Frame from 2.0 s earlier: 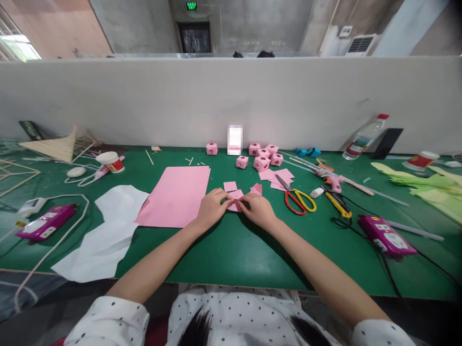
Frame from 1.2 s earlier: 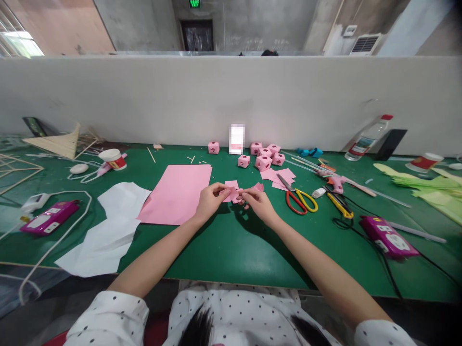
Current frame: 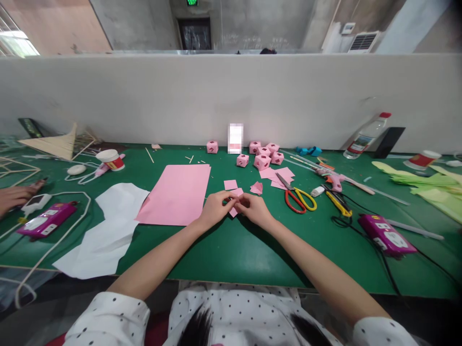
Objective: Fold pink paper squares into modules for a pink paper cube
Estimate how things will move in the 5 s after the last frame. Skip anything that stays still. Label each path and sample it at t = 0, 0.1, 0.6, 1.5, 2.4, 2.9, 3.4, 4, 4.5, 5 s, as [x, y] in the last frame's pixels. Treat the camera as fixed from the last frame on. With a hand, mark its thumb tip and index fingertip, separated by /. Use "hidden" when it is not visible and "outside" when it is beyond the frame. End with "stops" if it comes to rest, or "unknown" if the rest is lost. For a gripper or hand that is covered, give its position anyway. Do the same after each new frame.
folded pink paper module: [257, 187] [257, 187] [257, 187] [257, 187] [256, 188] [245, 194] [239, 196] [237, 196] [234, 199] [233, 199]
left hand: [236, 200]/[239, 199] [231, 194]/[232, 195] [229, 189]/[228, 190] [238, 199]/[239, 196] [234, 197]/[237, 195] [238, 195]/[237, 189] [237, 193]/[239, 191] [238, 195]/[239, 192] [236, 193]/[236, 196] [236, 194]/[236, 197]
right hand: [235, 205]/[235, 204] [231, 205]/[231, 199] [233, 202]/[232, 193] [239, 198]/[237, 197] [260, 188]/[260, 182] [248, 190]/[244, 189] [242, 190]/[246, 190] [240, 192]/[244, 195] unknown

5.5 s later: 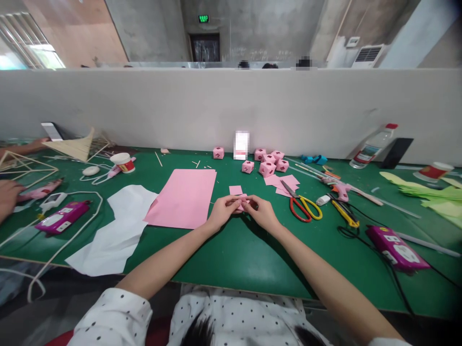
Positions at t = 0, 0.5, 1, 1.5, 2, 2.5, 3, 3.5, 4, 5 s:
folded pink paper module: [241, 204] [244, 203] [245, 203] [245, 202] [245, 203] [245, 204] [243, 204] [242, 204] [242, 203] [258, 195]
right hand: [244, 203]/[242, 201] [247, 200]/[246, 201] [247, 200]/[245, 200] [249, 197]/[245, 198] [248, 199]/[246, 199] [247, 202]/[244, 202] [245, 204]/[245, 207] [245, 202]/[245, 207] [245, 204]/[248, 213] [259, 196]/[265, 203]

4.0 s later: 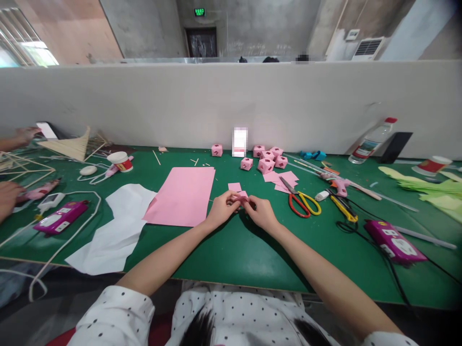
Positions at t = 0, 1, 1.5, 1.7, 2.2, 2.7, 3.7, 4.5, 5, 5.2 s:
creased pink paper square: [243, 194] [242, 198] [241, 198] [242, 198] [241, 198] [241, 196] [237, 200] [235, 203] [239, 200] [239, 199]
folded pink paper module: [240, 200] [257, 191] stops
left hand: [243, 202]/[241, 197] [241, 204]/[240, 192] [239, 205]/[242, 192] [240, 204]/[242, 191] [245, 206]/[244, 190] [243, 201]/[242, 191] [235, 191]/[237, 192] stops
right hand: [243, 201]/[246, 209] [258, 192]/[264, 199] [258, 192]/[261, 195] [255, 190]/[255, 189] [250, 193]/[249, 189] [247, 196]/[249, 186] [240, 203]/[240, 197] [241, 205]/[237, 200] [237, 210]/[235, 205] [236, 214]/[230, 207]

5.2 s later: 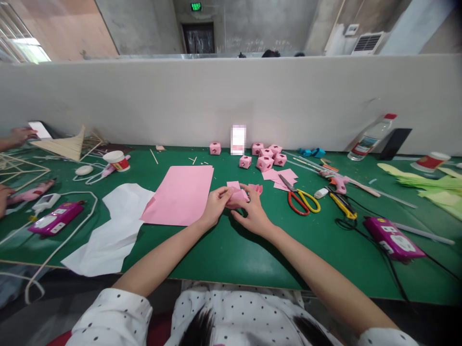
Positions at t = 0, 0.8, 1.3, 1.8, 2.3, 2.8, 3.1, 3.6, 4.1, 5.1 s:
left hand: [235, 190]/[237, 191] [233, 189]/[231, 186] [236, 192]/[236, 189] [237, 193]/[237, 189] [243, 199]/[241, 198] [239, 194]/[237, 196] [240, 195]/[239, 197] [241, 196]/[242, 196] [241, 198]/[241, 195] [240, 199]/[238, 201]
right hand: [235, 212]/[229, 205] [239, 202]/[241, 204] [242, 198]/[245, 191] [241, 200]/[241, 192] [252, 190]/[247, 192] [251, 193]/[246, 189] [249, 195]/[241, 194] [244, 196]/[241, 194] [243, 197]/[240, 197] [243, 199]/[242, 201]

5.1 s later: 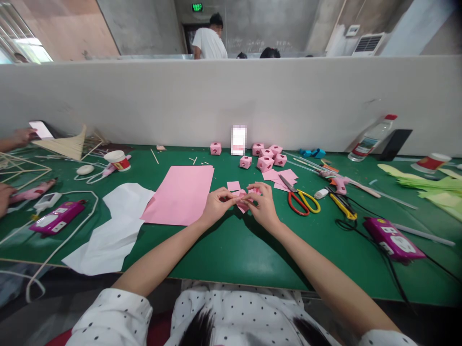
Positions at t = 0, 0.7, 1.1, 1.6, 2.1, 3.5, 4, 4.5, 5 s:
left hand: [240, 199]/[238, 201] [238, 194]/[237, 195] [239, 193]/[238, 191] [237, 192]/[236, 190] [236, 195]/[232, 187] [235, 197]/[236, 188] [237, 197]/[236, 187] [236, 197]/[236, 189] [240, 198]/[239, 193]
right hand: [243, 199]/[242, 201] [243, 196]/[243, 196] [244, 195]/[243, 195] [243, 197]/[240, 194] [247, 194]/[248, 185] [241, 198]/[237, 200] [242, 198]/[238, 198] [239, 199]/[239, 198] [240, 201]/[240, 204]

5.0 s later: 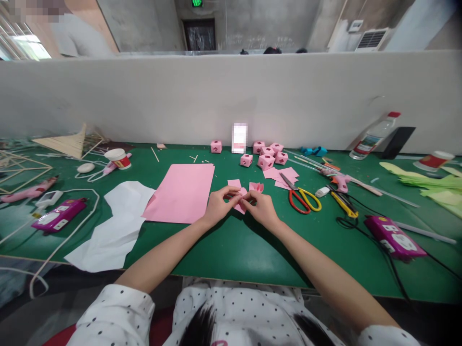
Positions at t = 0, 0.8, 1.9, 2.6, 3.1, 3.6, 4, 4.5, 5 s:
left hand: [241, 197]/[240, 191] [242, 198]/[244, 195] [234, 194]/[234, 188] [238, 196]/[240, 191] [243, 200]/[245, 194] [242, 198]/[240, 196] [241, 196]/[239, 201] [238, 196]/[235, 203] [239, 197]/[239, 200]

